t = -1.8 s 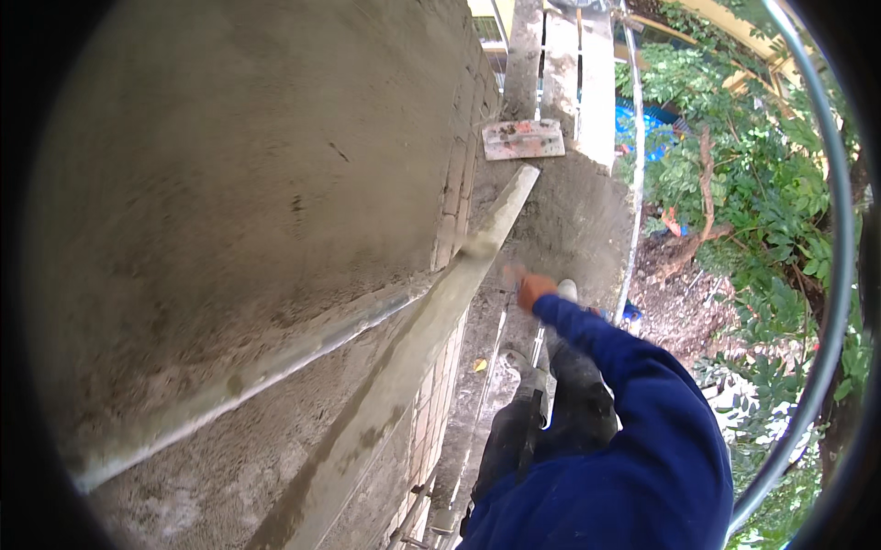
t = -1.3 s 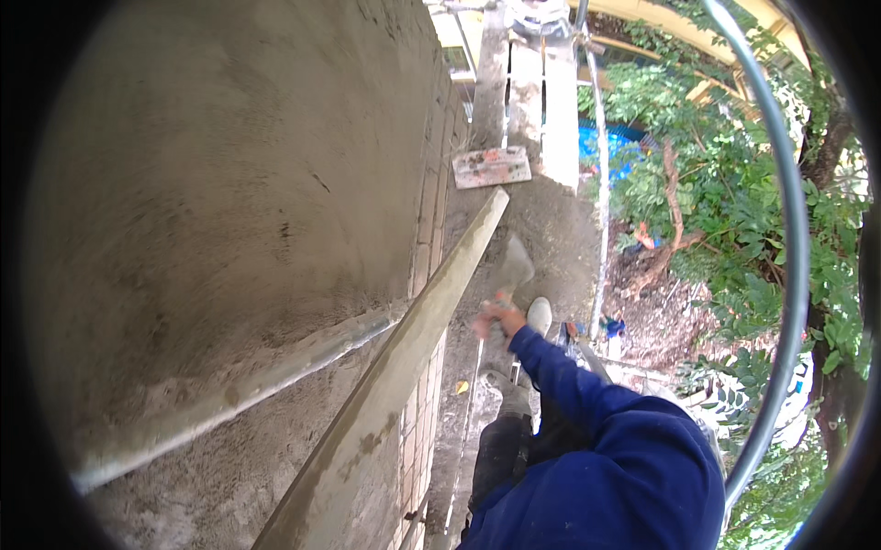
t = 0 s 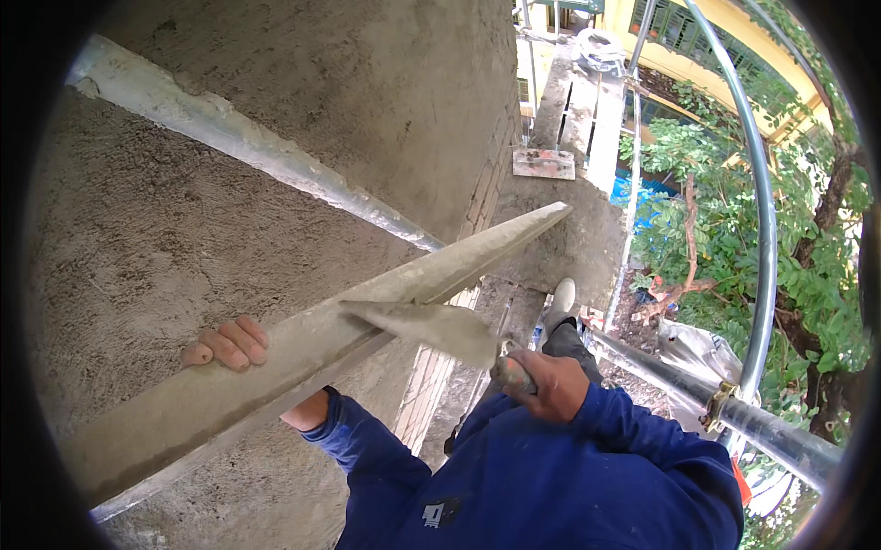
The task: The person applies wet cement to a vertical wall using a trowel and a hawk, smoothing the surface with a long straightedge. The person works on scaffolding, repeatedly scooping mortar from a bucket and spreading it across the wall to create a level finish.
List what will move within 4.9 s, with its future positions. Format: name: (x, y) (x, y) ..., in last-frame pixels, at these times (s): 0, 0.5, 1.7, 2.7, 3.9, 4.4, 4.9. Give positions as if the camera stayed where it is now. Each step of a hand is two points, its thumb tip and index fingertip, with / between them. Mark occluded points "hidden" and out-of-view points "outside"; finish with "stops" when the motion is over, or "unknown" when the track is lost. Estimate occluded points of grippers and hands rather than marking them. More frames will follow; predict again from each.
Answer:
long metal straightedge: (310, 344) (295, 354) (170, 366) (153, 388) (289, 492) (233, 471) (338, 402)
pointed steel trowel: (447, 333) (472, 306) (438, 279) (312, 222) (343, 355) (450, 325) (504, 305)
left hand: (211, 409)/(210, 357) (213, 405)/(209, 352) (219, 369)/(228, 335) (242, 381)/(239, 355) (311, 479)/(315, 449) (263, 441)/(273, 413) (255, 432)/(273, 420)
right hand: (518, 380)/(516, 353) (524, 368)/(528, 346) (485, 339)/(488, 302) (403, 295)/(376, 252) (412, 397)/(398, 372) (496, 393)/(502, 370) (525, 376)/(537, 351)

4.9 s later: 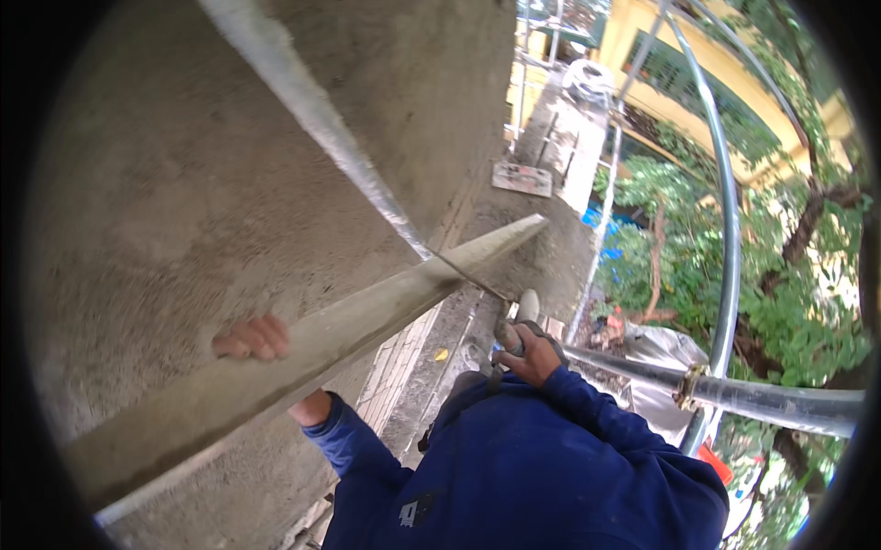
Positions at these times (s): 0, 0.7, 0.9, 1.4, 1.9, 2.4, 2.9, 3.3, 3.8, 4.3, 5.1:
long metal straightedge: (324, 344) (414, 284) (428, 288) (420, 337) outside outside outside outside outside outside hidden
pointed steel trowel: (482, 286) (555, 268) (546, 247) (533, 240) (467, 288) (421, 345) (380, 396) (407, 349) (412, 355) (395, 390) (366, 447)
left hand: (227, 368)/(250, 356) (220, 338)/(253, 353) (216, 375)/(247, 379) (219, 454)/(251, 457) (378, 525)/(372, 497) (389, 534)/(388, 519) outside outside outside outside outside
right hand: (499, 356)/(510, 335) (530, 283)/(529, 291) (517, 260)/(512, 265) (511, 265)/(509, 268) (460, 322)/(461, 326) (396, 457)/(403, 455) (420, 410)/(417, 396) (438, 366)/(444, 356) (439, 367)/(447, 360) (381, 462)/(381, 448) (397, 453)/(386, 426)

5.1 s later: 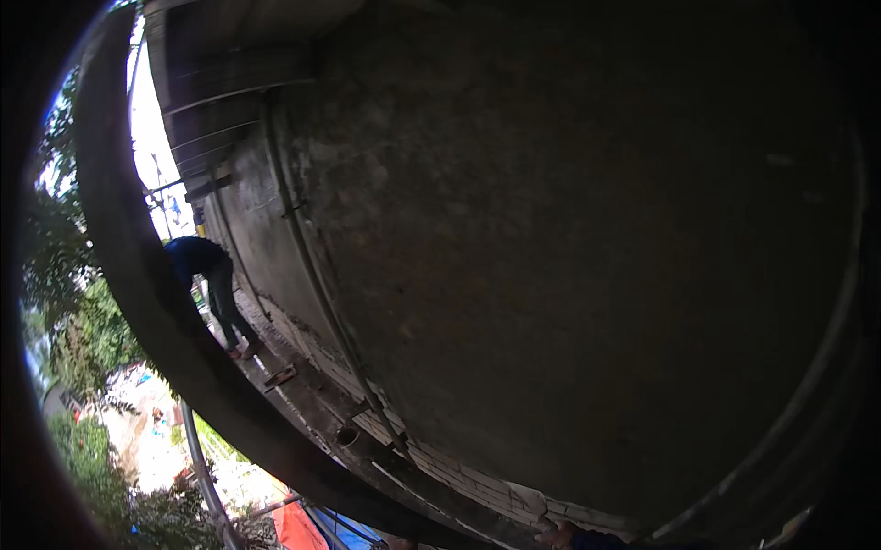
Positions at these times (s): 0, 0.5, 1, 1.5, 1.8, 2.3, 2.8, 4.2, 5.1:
long metal straightedge: (200, 378) (522, 538) (517, 537) (640, 537) (738, 528) hidden hidden hidden hidden
pointed steel trowel: (530, 506) (602, 546) outside outside hidden hidden hidden hidden hidden
left hand: (404, 507)/(393, 502) (500, 489)/(492, 482) (475, 502)/(479, 497) (593, 504)/(601, 500) (706, 496)/(703, 492) unknown
right hand: (533, 534)/(545, 522) outside outside outside unknown

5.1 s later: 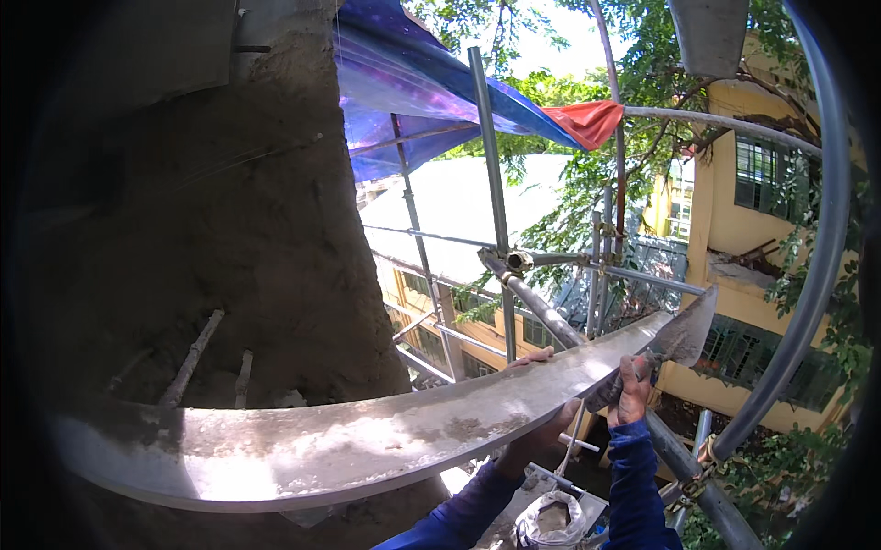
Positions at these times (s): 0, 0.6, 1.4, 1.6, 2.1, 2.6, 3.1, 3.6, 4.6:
long metal straightedge: (399, 433) (349, 328) (393, 355) (385, 359) (373, 278) (439, 186) (522, 139) (610, 150) (477, 88)
pointed steel trowel: (677, 338) (722, 349) (729, 360) (722, 361) (700, 317) (625, 316) (623, 291) (644, 85) (607, 152)
left hand: (576, 398)/(533, 358) (631, 352)/(612, 335) (592, 370)/(563, 345) (576, 376)/(575, 356) (598, 359)/(612, 350) (619, 366)/(624, 344) (609, 344)/(616, 326) (622, 332)/(625, 319) (537, 144)/(496, 123)
right hand: (627, 361)/(633, 359) (665, 347)/(666, 342) (656, 361)/(668, 353) (642, 365)/(658, 358) (630, 357)/(641, 348) (608, 363)/(622, 346) (610, 331)/(626, 313) (620, 185)/(636, 176) (574, 203)/(593, 201)

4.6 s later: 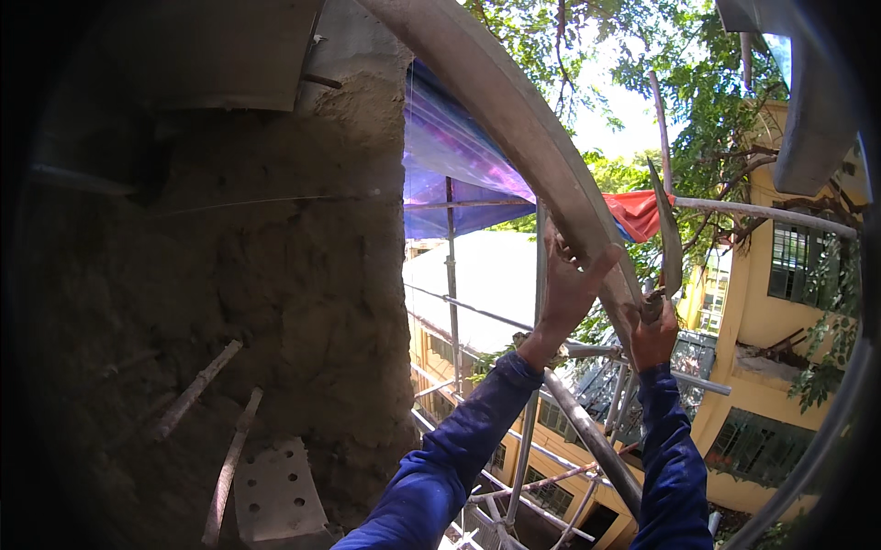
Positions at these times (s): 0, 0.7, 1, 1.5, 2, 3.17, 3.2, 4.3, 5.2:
long metal straightedge: (551, 172) (460, 85) (452, 78) (453, 80) (439, 75) hidden hidden hidden hidden
pointed steel trowel: (669, 254) (626, 354) (615, 386) (615, 380) (614, 377) (530, 427) (526, 437) hidden hidden
left hand: (605, 243)/(566, 214) (463, 70)/(427, 81) (411, 45)/(395, 45) (500, 87)/(457, 85) (443, 52)/(419, 46) outside outside unknown
right hand: (629, 306)/(649, 305) (595, 399)/(611, 393) (578, 423)/(593, 417) (580, 426)/(590, 422) (580, 427)/(587, 429) (555, 457)/(558, 452) (551, 471)/(554, 464) outside outside

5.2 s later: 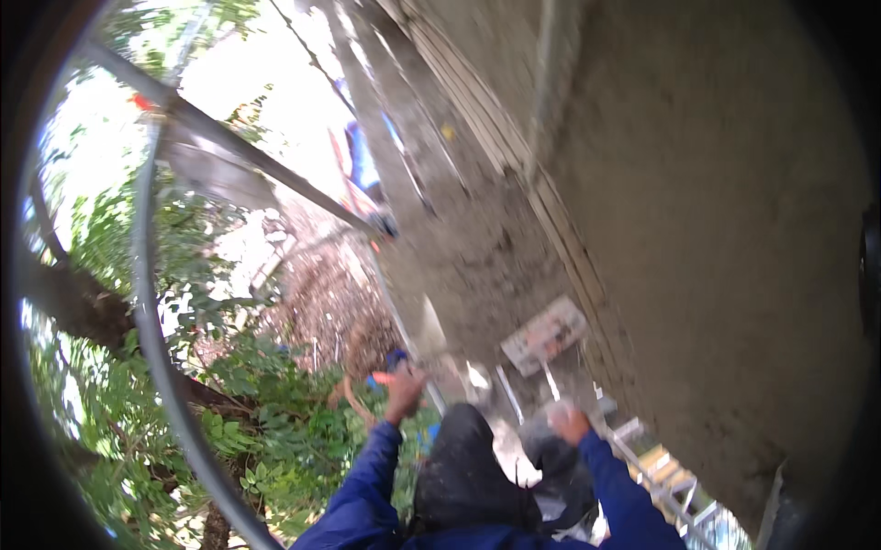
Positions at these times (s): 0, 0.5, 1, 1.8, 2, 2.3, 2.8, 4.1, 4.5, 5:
pointed steel trowel: (428, 334) (468, 291) (457, 252) (516, 282) (559, 331) (527, 302) (491, 330) (473, 304) (466, 297) (396, 280)
rectangular orange-stained plastering float: (542, 335) (538, 333) (520, 300) (571, 288) (596, 299) (608, 314) (585, 313) (575, 324) stops
left hand: (421, 375)/(413, 374) (463, 318)/(453, 321) (458, 283)/(451, 289) (505, 307)/(502, 305) (536, 340)/(533, 336) (507, 316)/(502, 314) (469, 338)/(458, 329) (462, 322)/(457, 322) (458, 322)/(453, 326) (408, 304)/(403, 299)
right hand: (548, 419)/(554, 417) (534, 337)/(545, 340) (532, 307)/(528, 307) (572, 296)/(579, 298) (604, 309)/(611, 307) (619, 327)/(626, 324) (597, 321)/(602, 318) (589, 332)/(594, 327) stops

